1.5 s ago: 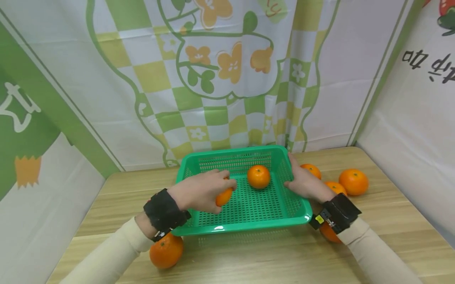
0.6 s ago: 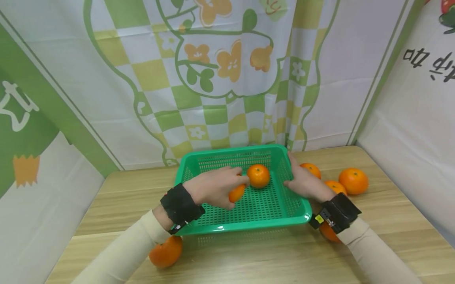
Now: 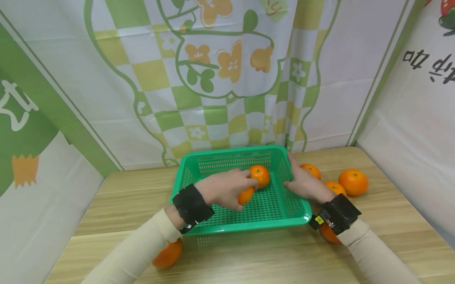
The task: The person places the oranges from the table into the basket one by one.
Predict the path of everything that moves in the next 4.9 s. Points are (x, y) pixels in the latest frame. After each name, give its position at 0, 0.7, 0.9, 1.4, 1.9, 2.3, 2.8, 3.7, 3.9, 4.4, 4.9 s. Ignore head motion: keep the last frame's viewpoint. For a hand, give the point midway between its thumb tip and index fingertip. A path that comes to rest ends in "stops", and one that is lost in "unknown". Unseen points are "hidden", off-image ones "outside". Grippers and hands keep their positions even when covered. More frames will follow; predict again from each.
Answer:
orange: (245, 195) (253, 197) (256, 198) (261, 202) (266, 207) (266, 208) (267, 208) (268, 208) (267, 207) (266, 206) (262, 203)
left hand: (242, 199) (249, 201) (252, 202) (258, 207) (262, 211) (263, 211) (262, 212) (265, 211) (265, 211) (263, 211) (260, 209)

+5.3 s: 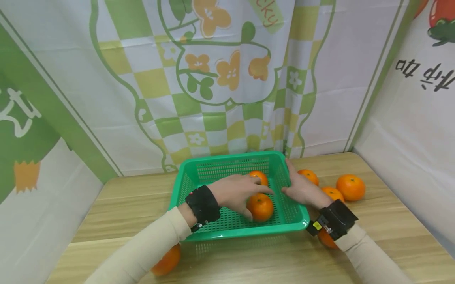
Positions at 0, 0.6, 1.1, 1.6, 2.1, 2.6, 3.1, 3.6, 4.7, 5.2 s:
orange: (166, 259) (166, 259) (166, 259) (166, 259) (166, 259) (166, 259) (166, 259) (166, 259) (174, 254) (174, 255)
left hand: (255, 205) (238, 194) (229, 190) (208, 194) (188, 201) (176, 205) (162, 222) (167, 232) (183, 243) (183, 246)

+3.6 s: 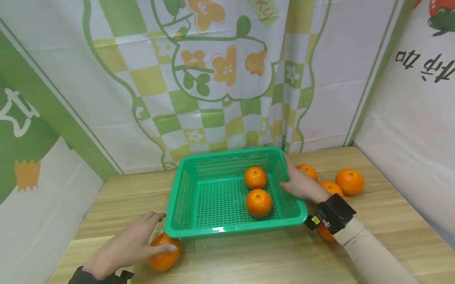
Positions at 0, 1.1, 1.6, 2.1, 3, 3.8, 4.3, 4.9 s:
orange: (164, 252) (169, 250) (170, 251) (170, 251) (171, 252) (165, 252) (157, 252) (144, 246)
left hand: (167, 228) (182, 239) (183, 242) (182, 244) (181, 245) (176, 244) (167, 249) (155, 245)

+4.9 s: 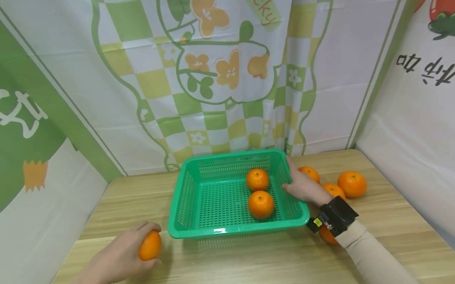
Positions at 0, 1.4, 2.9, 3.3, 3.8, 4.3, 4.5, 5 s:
orange: (149, 245) (143, 230) (172, 208) (182, 204) (194, 201) (201, 192) (202, 189) (207, 184)
left hand: (158, 245) (153, 228) (180, 209) (189, 205) (200, 204) (207, 195) (208, 193) (212, 188)

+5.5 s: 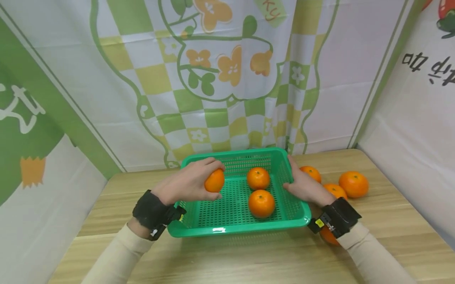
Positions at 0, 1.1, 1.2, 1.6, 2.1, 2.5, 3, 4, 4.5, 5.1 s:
orange: (213, 181) (222, 178) (223, 178) (228, 177) (234, 178) (235, 179) (234, 180) (238, 181) stops
left hand: (217, 184) (224, 182) (224, 182) (230, 180) (235, 182) (236, 182) (235, 182) (238, 184) stops

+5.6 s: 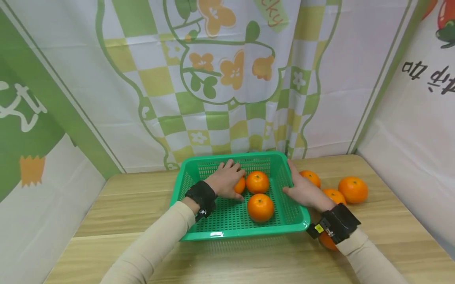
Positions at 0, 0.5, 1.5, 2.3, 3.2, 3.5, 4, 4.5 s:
left hand: (239, 186) (241, 186) (235, 178) (219, 174) (191, 172) (181, 173) (178, 180) (181, 190)
right hand: (278, 172) (277, 173) (277, 173) (276, 172) (282, 166) (288, 166) (310, 168) (328, 172)

